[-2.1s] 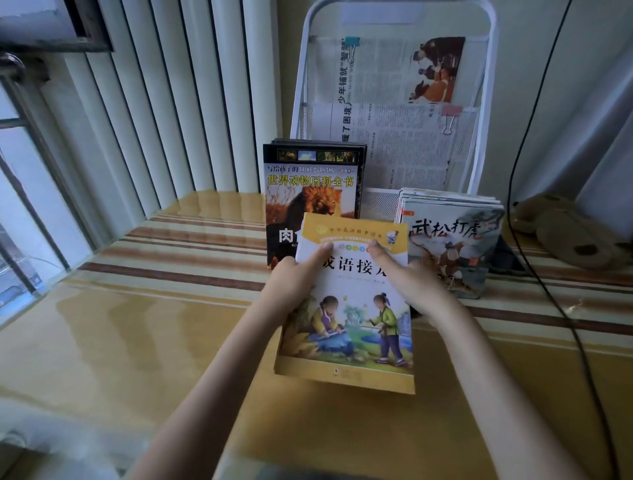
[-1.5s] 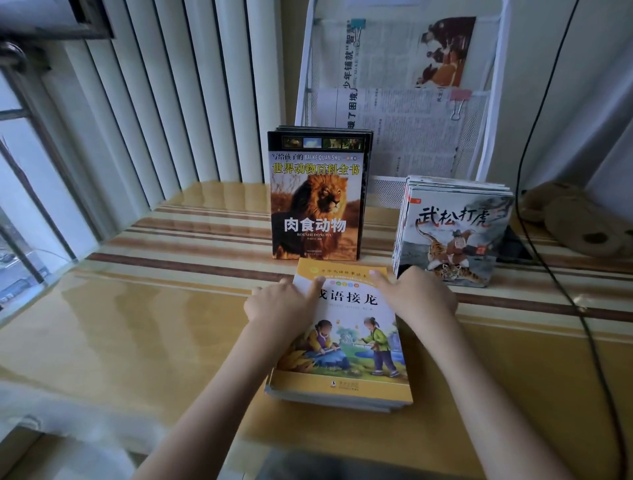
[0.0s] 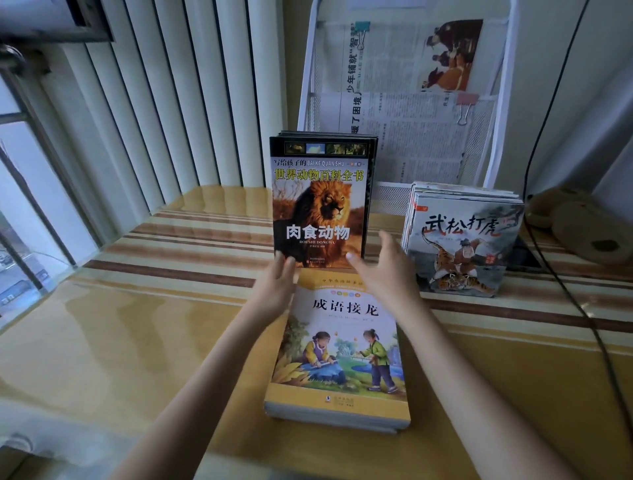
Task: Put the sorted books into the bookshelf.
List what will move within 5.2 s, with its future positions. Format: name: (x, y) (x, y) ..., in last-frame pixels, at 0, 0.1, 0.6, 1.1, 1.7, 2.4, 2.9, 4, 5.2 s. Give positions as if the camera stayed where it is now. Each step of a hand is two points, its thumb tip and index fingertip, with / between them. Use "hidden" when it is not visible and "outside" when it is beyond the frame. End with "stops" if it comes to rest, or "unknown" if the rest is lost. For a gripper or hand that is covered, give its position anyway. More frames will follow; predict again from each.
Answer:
stack of lion-cover animal books: (320, 202) (320, 202) (321, 196) (217, 228) (198, 330) (192, 311) stops
stack of storybooks with Wu Song tiger cover: (463, 242) (463, 242) (463, 242) (463, 242) (463, 242) (456, 246) (479, 257) (512, 365) (512, 365)
white metal mesh book rack: (405, 109) (405, 109) (405, 109) (405, 109) (405, 109) (405, 109) (405, 109) (405, 109) (396, 132)
left hand: (294, 255)/(300, 254) (283, 219)/(265, 216) (312, 197)/(304, 198) (203, 189)/(183, 213) (182, 302)/(123, 304) (443, 243)/(434, 230) (478, 239)/(464, 230) (477, 304)/(469, 279) (295, 116)/(287, 141)
right hand: (345, 251)/(377, 229) (349, 225)/(386, 214) (338, 208)/(349, 218) (241, 218)/(250, 242) (210, 321)/(254, 305) (491, 219)/(487, 227) (532, 229)/(515, 265) (541, 287)/(555, 271) (506, 139)/(504, 174)

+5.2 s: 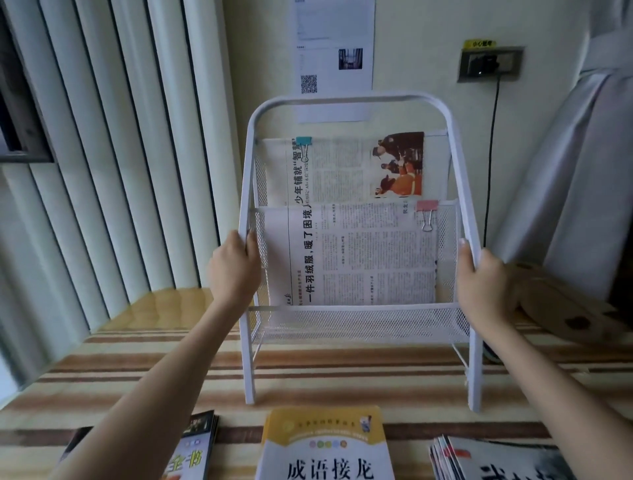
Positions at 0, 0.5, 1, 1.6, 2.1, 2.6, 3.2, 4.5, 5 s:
stack of yellow idiom books: (324, 450) (324, 450) outside outside (325, 451) (329, 289) (312, 244) (289, 268) (293, 274)
left hand: (249, 230)/(242, 255) (252, 247)/(235, 248) (291, 456)/(288, 449) (301, 461)/(293, 479) (310, 434)/(266, 364) (317, 287)/(265, 229) (306, 226)/(268, 197) (257, 225)/(249, 197) (246, 246)/(251, 258)
right hand: (464, 242)/(471, 276) (462, 263)/(475, 273) (351, 461)/(373, 446) outside/(358, 451) (335, 427)/(347, 378) (340, 280)/(359, 242) (320, 228)/(329, 214) (302, 264)/(344, 227) (328, 299)/(352, 321)

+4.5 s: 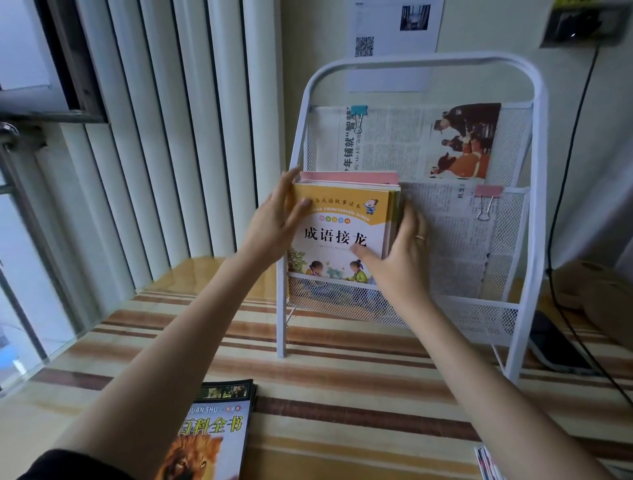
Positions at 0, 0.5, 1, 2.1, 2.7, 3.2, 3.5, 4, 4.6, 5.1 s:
stack of yellow idiom books: (338, 245) (341, 253) (344, 263) stops
stack of storybooks with Wu Song tiger cover: (487, 463) (487, 463) (487, 463) (487, 463) outside outside outside outside outside outside
left hand: (307, 197)/(300, 167) (295, 219)/(295, 232) (303, 214)/(261, 197) (467, 356)/(429, 300) outside/(509, 446) outside/(546, 401) outside/(564, 358) outside (626, 400)/outside outside/(598, 404)
right hand: (351, 243)/(399, 206) (377, 282)/(398, 308) (402, 233)/(424, 204) (535, 363)/(530, 335) outside outside outside outside outside outside

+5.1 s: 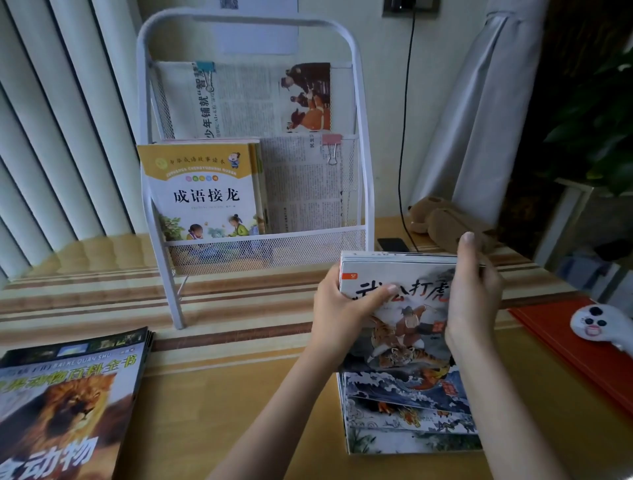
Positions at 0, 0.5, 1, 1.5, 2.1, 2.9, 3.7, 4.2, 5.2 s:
stack of storybooks with Wu Song tiger cover: (401, 312) (235, 116) (206, 96) (208, 118) (196, 112) stops
stack of storybooks with carp cover: (410, 406) (410, 406) (410, 406) (410, 406) (410, 406) (398, 379) (329, 321) (276, 210) (304, 108)
left hand: (396, 288)/(375, 268) (223, 90)/(198, 77) (192, 90)/(160, 31) (187, 110)/(187, 74) (237, 244)/(254, 237) (366, 331)/(356, 336) (330, 298)/(303, 275) (280, 198)/(243, 178) (296, 108)/(286, 77)
right hand: (468, 235)/(447, 269) (278, 86)/(296, 69) (228, 74)/(244, 62) (240, 118)/(265, 77) (410, 284)/(418, 269) (409, 349)/(426, 316) (367, 269)/(362, 269) (319, 202)/(330, 176) (325, 89)/(347, 30)

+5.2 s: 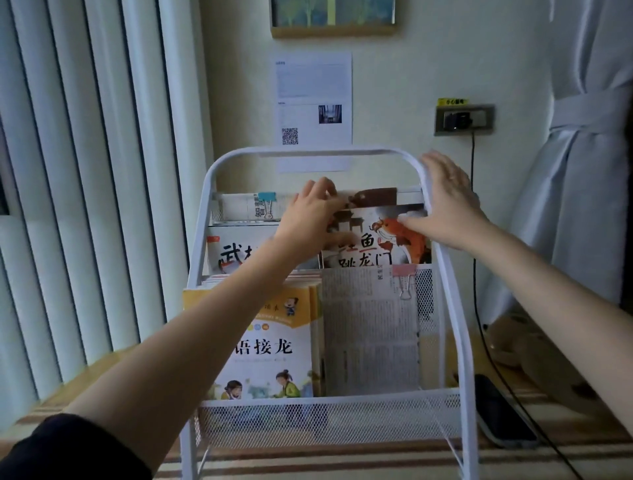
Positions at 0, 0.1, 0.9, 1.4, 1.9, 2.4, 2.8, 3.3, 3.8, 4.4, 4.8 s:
stack of lion-cover animal books: outside outside outside outside outside outside outside hidden outside (425, 299) (411, 275)
stack of storybooks with Wu Song tiger cover: (237, 249) (237, 249) (276, 248) (275, 246) (245, 261) stops
stack of storybooks with carp cover: (374, 240) (372, 243) (365, 245) (389, 242) (375, 243) stops
left hand: (360, 234)/(347, 202) (361, 232)/(346, 207) (274, 246)/(292, 213) (273, 243)/(292, 213) (131, 258)/(165, 245) outside outside outside outside (374, 248)/(341, 250) (354, 263)/(312, 270)
right hand: (393, 215)/(416, 158) (377, 212)/(383, 171) (348, 241)/(347, 205) (310, 237)/(306, 202) (328, 344)/(313, 335) outside outside outside outside (443, 270)/(451, 236) (419, 259)/(430, 227)

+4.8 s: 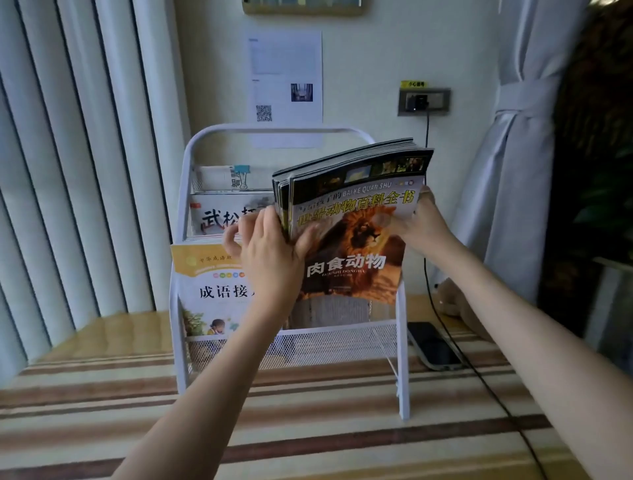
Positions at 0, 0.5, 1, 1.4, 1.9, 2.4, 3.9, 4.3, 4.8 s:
stack of yellow idiom books: (218, 297) (218, 297) (218, 297) (218, 297) (218, 297) (218, 297) (169, 345) stops
stack of lion-cover animal books: (351, 226) (339, 261) (332, 284) (338, 325) stops
stack of storybooks with carp cover: (332, 207) (332, 207) (332, 207) (332, 207) (332, 207) (332, 207) (352, 208) stops
white metal mesh book rack: (292, 267) (292, 267) (292, 267) (287, 265) (281, 275) (272, 303) (276, 297) stops
left hand: (311, 219)/(279, 227) (310, 237)/(281, 232) (310, 245)/(272, 201) (188, 255)/(173, 274) (158, 267)/(162, 302) (116, 298)/(123, 311) (242, 252)/(245, 256) (242, 251)/(246, 253) (239, 252)/(245, 260)
right hand: (364, 218)/(374, 193) (359, 221)/(368, 205) (360, 229)/(361, 192) (382, 260)/(388, 281) (398, 266)/(396, 287) (411, 266)/(432, 260) (271, 209)/(277, 192) (268, 206)/(279, 193) (277, 197)/(277, 190)

